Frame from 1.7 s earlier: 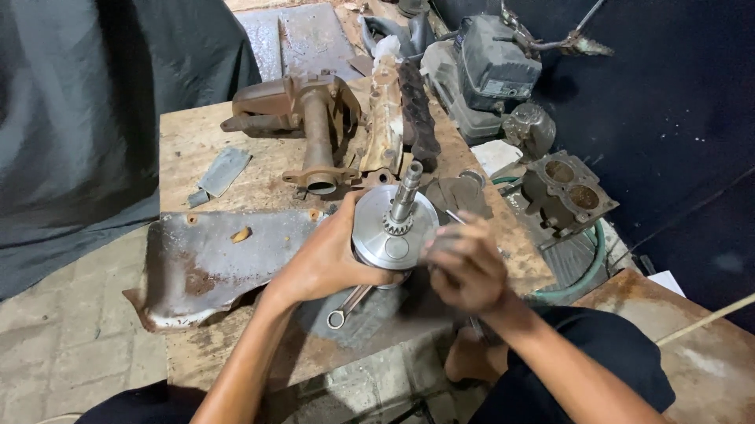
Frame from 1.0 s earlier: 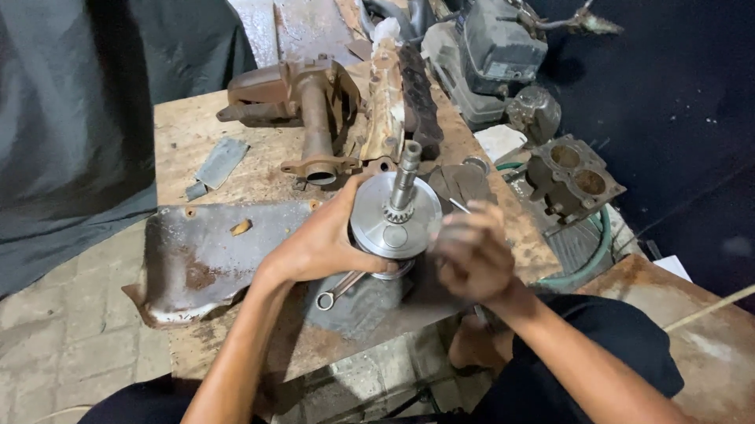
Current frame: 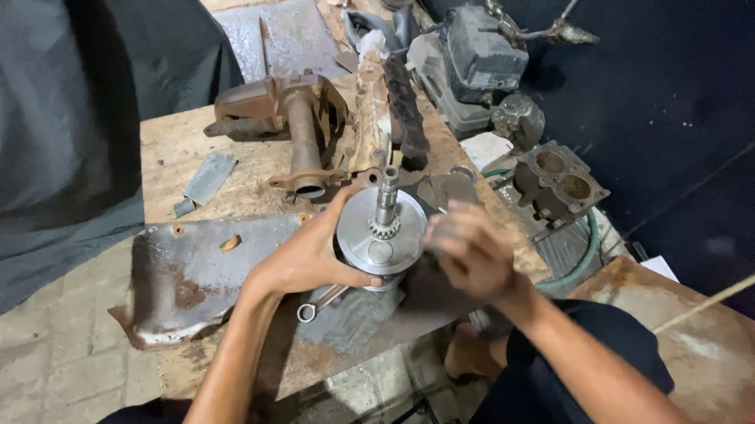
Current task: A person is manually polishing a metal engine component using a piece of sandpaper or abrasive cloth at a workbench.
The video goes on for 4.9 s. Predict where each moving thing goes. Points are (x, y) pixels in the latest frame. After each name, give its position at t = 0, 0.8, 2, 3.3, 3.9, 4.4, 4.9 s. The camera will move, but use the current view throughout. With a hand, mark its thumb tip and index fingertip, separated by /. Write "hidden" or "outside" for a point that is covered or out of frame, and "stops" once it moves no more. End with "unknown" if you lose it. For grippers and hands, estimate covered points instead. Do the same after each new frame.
steel crankshaft with connecting rod: (380, 233) (385, 233) (388, 228) (372, 225) (307, 201) (294, 214) (348, 223)
folded piece of sandpaper: (432, 233) (439, 208) hidden hidden hidden hidden hidden
left hand: (384, 287)/(373, 190) (406, 295)/(369, 179) (406, 276)/(370, 165) (409, 271)/(336, 167) (346, 248)/(283, 156) (294, 242)/(262, 178) (371, 265)/(323, 165)
right hand: (437, 243)/(428, 242) (448, 208)/(427, 204) (420, 229)/(406, 231) (359, 252)/(379, 251) (358, 261)/(365, 231) (360, 270)/(371, 233) (387, 258)/(368, 245)

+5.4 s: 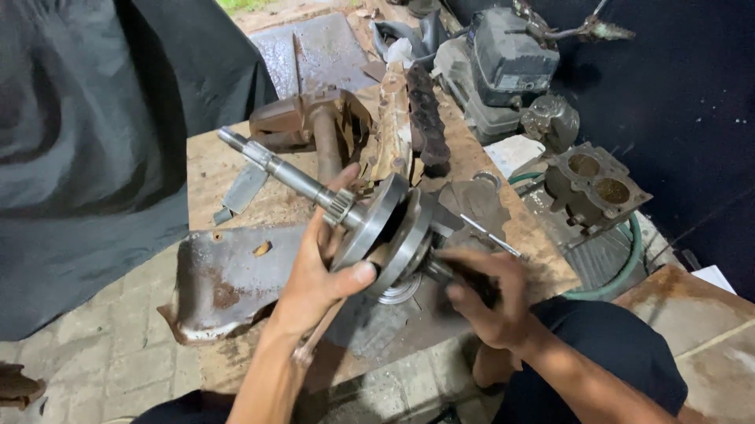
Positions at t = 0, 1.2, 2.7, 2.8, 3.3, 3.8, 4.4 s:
steel crankshaft with connecting rod: (383, 236) (442, 271) (396, 201) (386, 200) (359, 204) (373, 215) (374, 218)
folded piece of sandpaper: (474, 277) hidden (446, 153) (432, 153) hidden hidden hidden
left hand: (371, 269)/(357, 173) (397, 250)/(462, 267) (326, 205)/(420, 269) (320, 219)/(379, 256) (390, 257)/(376, 267) (379, 260)/(389, 253) (391, 260)/(388, 243)
right hand: (451, 289)/(435, 256) (490, 303)/(489, 271) (396, 131)/(416, 138) (380, 130)/(398, 138) (327, 139)/(356, 142) (355, 167)/(408, 181) (355, 168)/(386, 176)

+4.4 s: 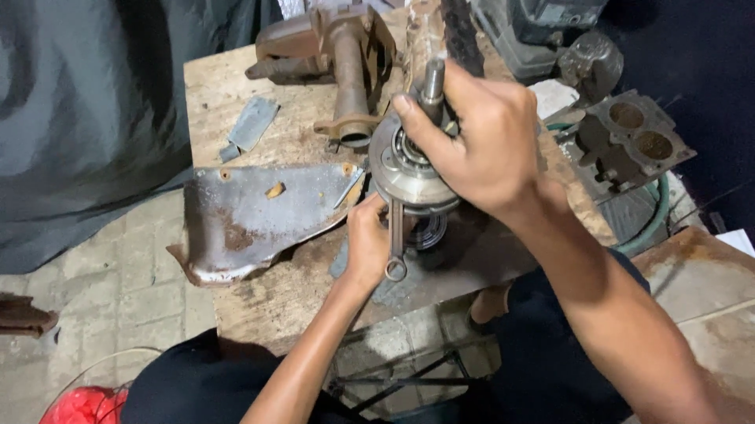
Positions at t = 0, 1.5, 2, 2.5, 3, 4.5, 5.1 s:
steel crankshaft with connecting rod: (415, 163) (412, 167) (429, 183) (429, 183) (429, 181) (436, 182) (435, 181)
folded piece of sandpaper: hidden (459, 134) (477, 170) (504, 159) (507, 165) (506, 170) hidden
left hand: (418, 212)/(416, 194) (358, 165)/(376, 156) (429, 225)/(424, 226) (401, 183)/(402, 151) (343, 150)/(367, 120) (398, 172)/(388, 122) (375, 171)/(407, 137)
right hand: (400, 99)/(433, 113) (403, 129)/(415, 115) (427, 153)/(440, 153) (468, 147)/(452, 118) (504, 159)/(492, 148) (520, 168)/(495, 161) (425, 219)/(436, 160)

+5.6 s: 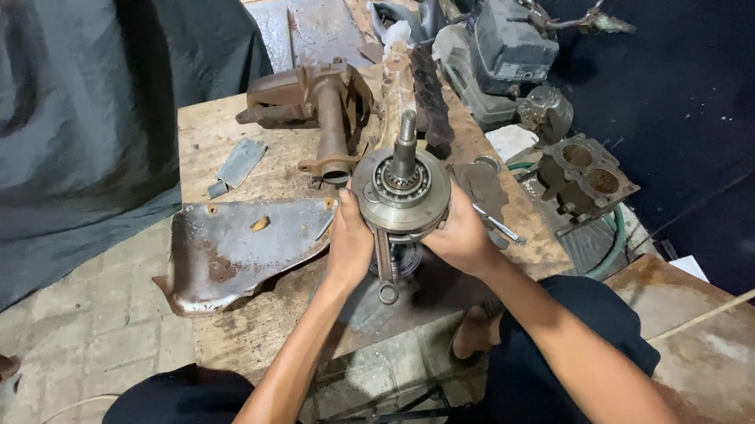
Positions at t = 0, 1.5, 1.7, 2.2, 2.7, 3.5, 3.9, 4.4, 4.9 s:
steel crankshaft with connecting rod: (400, 194) (404, 206) (406, 208) (411, 211) stops
folded piece of sandpaper: hidden (459, 192) (458, 190) (500, 187) (470, 201) (476, 215) (481, 215) (460, 223) (449, 234)
left hand: (338, 187)/(359, 166) (354, 197)/(371, 173) (363, 196)/(367, 156) (431, 259)/(401, 160) (430, 252)/(406, 163) (432, 252)/(408, 163) (435, 251)/(406, 166) (430, 249)/(406, 165) (428, 256)/(407, 167)
right hand: (402, 219)/(413, 170) (449, 224)/(459, 158) (467, 212)/(468, 172) (494, 191)/(477, 155) (480, 231)/(441, 184) (463, 239)/(450, 220) (469, 217)/(470, 202) (448, 246)/(447, 233) (449, 254)/(438, 245)

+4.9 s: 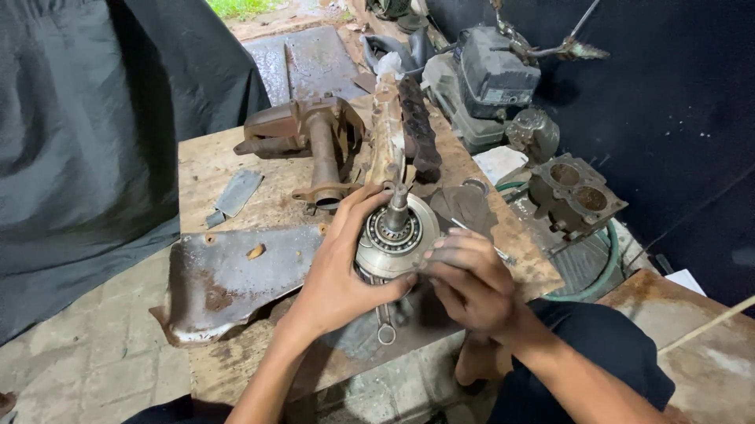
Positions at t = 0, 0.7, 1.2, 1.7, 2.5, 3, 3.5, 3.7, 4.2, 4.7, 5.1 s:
folded piece of sandpaper: (434, 257) (446, 242) (481, 219) (455, 252) hidden hidden hidden hidden hidden hidden hidden
thin silver metal tool: (481, 239) (481, 239) (481, 239) (481, 239) (535, 192) (516, 250) (504, 254) (484, 217) (484, 259) (484, 274) (496, 262)
left hand: (412, 279)/(390, 195) (418, 277)/(386, 195) (413, 277)/(384, 197) (420, 278)/(384, 195) (408, 245)/(381, 195) (425, 278)/(382, 194) (418, 279)/(392, 194) (405, 287)/(390, 193) (413, 290)/(386, 178) (416, 282)/(384, 188) (419, 273)/(370, 193)
right hand: (435, 277)/(424, 268) (439, 262)/(440, 251) (468, 210)/(466, 203) (451, 259)/(448, 243) (508, 214)/(506, 212) (456, 237)/(449, 248) (461, 217)/(454, 234) (456, 211)/(479, 224) (449, 245)/(447, 266) (454, 235)/(448, 250) (464, 221)/(449, 231)

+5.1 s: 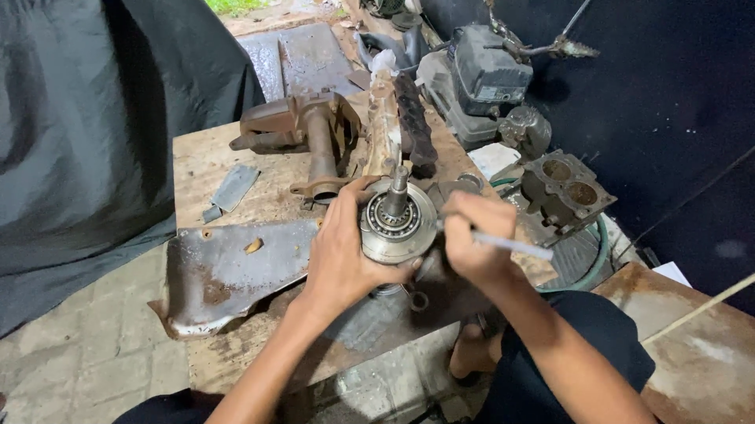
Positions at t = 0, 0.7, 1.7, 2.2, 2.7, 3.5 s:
thin silver metal tool: (495, 240) (495, 243) (480, 278) (484, 273) (483, 259) (503, 234)
left hand: (416, 264)/(368, 186) (411, 271)/(387, 177) (404, 273)/(389, 184) (408, 275)/(386, 189) (413, 273)/(393, 193) (409, 274)/(390, 185)
right hand: (459, 214)/(444, 224) (454, 218)/(443, 233) (427, 241)/(427, 263) (439, 236)/(431, 259) (431, 231)/(421, 242) (454, 206)/(445, 225)

